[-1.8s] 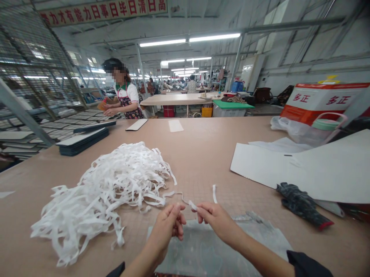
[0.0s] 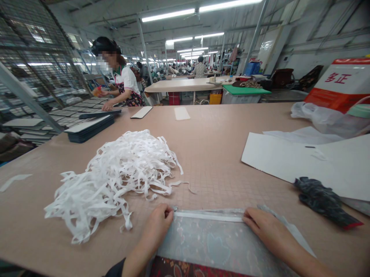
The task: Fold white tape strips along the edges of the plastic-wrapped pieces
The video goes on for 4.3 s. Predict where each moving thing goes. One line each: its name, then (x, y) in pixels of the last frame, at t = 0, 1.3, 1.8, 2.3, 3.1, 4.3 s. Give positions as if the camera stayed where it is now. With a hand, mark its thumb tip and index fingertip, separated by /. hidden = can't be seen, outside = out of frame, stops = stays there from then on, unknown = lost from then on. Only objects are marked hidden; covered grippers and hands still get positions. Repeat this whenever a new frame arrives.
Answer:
white tape strip: (208, 217) (205, 213) (216, 210) (219, 213) (217, 212) (235, 212)
red floral fabric piece with gray backing: (209, 246) (209, 246) (209, 246) (209, 246) (268, 246) (329, 260)
left hand: (170, 213)/(172, 216) (228, 225)/(232, 225) (219, 222)/(230, 218) (223, 223)/(235, 218) (199, 215)/(205, 220) (280, 216)/(281, 219)
right hand: (245, 217)/(248, 224) (261, 219)/(262, 219) (291, 220)/(282, 214) (292, 216)/(280, 213) (296, 226)/(289, 227) (291, 218)/(280, 201)

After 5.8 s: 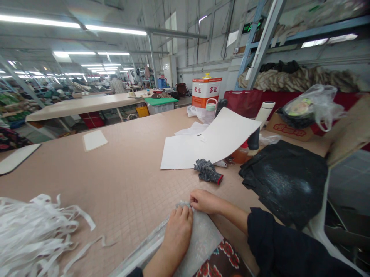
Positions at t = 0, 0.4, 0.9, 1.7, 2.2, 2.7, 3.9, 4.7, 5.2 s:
white tape strip: (155, 245) (156, 245) (155, 244) (121, 276) outside hidden outside outside hidden
red floral fabric piece with gray backing: (193, 251) (193, 251) (192, 249) (176, 265) outside outside outside outside outside
left hand: (187, 219)/(193, 210) (188, 220)/(193, 211) (187, 217)/(192, 211) (162, 246)/(167, 239) outside outside outside outside outside
right hand: (194, 204)/(192, 205) (193, 203)/(191, 202) (192, 201)/(190, 201) (196, 222)/(190, 223) (200, 224)/(188, 226) (182, 232)/(179, 243) outside outside outside

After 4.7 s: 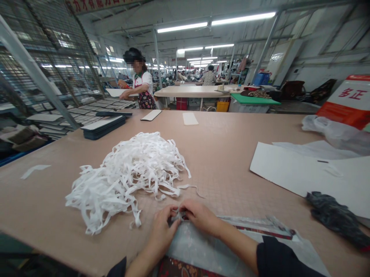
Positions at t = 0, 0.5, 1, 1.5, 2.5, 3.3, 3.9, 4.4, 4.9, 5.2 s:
red floral fabric piece with gray backing: (214, 254) (212, 251) (214, 250) (215, 249) (214, 253) (212, 252) (223, 258) (234, 255) hidden hidden
left hand: (177, 221)/(178, 210) (175, 219)/(177, 202) (179, 224)/(183, 223) (179, 224)/(184, 218) (177, 225)/(184, 219) (176, 224)/(183, 218) (176, 219)/(183, 219) (198, 232)/(197, 238) outside (235, 237)/(239, 229)
right hand: (187, 214)/(180, 215) (184, 213)/(179, 217) (182, 212)/(181, 216) (181, 211)/(180, 211) (184, 218)/(183, 219) (185, 214)/(182, 218) (205, 229)/(201, 228) (246, 242)/(235, 242) (263, 239)/(254, 236) (252, 232)/(248, 233)

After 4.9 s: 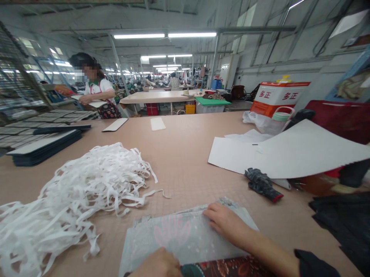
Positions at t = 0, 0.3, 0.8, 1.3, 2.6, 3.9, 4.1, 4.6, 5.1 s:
white tape strip: hidden hidden hidden hidden (160, 207) (204, 198) (194, 212) (197, 218) (183, 208)
brown paisley fabric piece with gray backing: (191, 242) (198, 244) (200, 243) (201, 235) (196, 243) stops
left hand: outside (194, 228)/(197, 220) (196, 223)/(198, 217) (164, 230)/(166, 226) (158, 211)/(158, 214) (203, 200)/(199, 184) (203, 198)/(203, 199) (193, 201)/(195, 204) (186, 211)/(186, 210)
right hand: (214, 222)/(208, 222) (209, 219)/(206, 221) (209, 217)/(206, 219) (241, 214)/(235, 216) (163, 204)/(167, 205) (206, 182)/(198, 178) (202, 188)/(198, 185) (189, 199)/(191, 184) (179, 203)/(181, 198)

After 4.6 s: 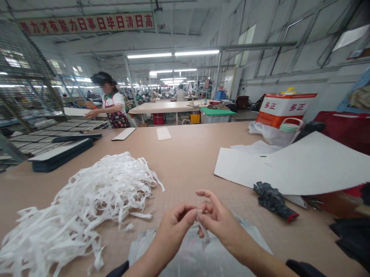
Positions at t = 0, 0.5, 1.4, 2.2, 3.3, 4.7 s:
white tape strip: (205, 233) (190, 221) (202, 236) (202, 233) (187, 229) (199, 226)
brown paisley fabric piece with gray backing: (201, 257) (201, 257) (201, 257) (201, 257) (201, 257) (219, 252)
left hand: (200, 214)/(203, 218) (194, 225)/(193, 224) (149, 241)/(152, 241) (150, 237)/(151, 235) unknown
right hand: (196, 212)/(198, 196) (187, 215)/(188, 211) (245, 228)/(246, 224) (246, 227)/(247, 227) (249, 226)/(243, 222) (258, 230)/(253, 231)

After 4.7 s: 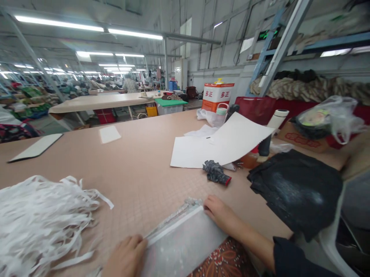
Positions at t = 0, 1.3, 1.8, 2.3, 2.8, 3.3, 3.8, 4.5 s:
white tape strip: (155, 238) (166, 232) (166, 233) (166, 232) (162, 236) (113, 268) outside hidden
brown paisley fabric piece with gray backing: (180, 249) (194, 242) (196, 242) (195, 241) (193, 243) (177, 253) (171, 269) (169, 276)
left hand: (136, 254)/(148, 248) (195, 212)/(199, 205) (195, 212)/(200, 205) (195, 212)/(199, 206) (192, 215)/(197, 212) (153, 248)/(162, 240) (143, 253)/(146, 257) outside
right hand: (208, 210)/(205, 212) (201, 200)/(201, 203) (201, 200)/(198, 199) (200, 197)/(197, 197) (203, 209)/(195, 209) (206, 218)/(195, 213) (165, 242)/(160, 245) (136, 276)/(136, 276)

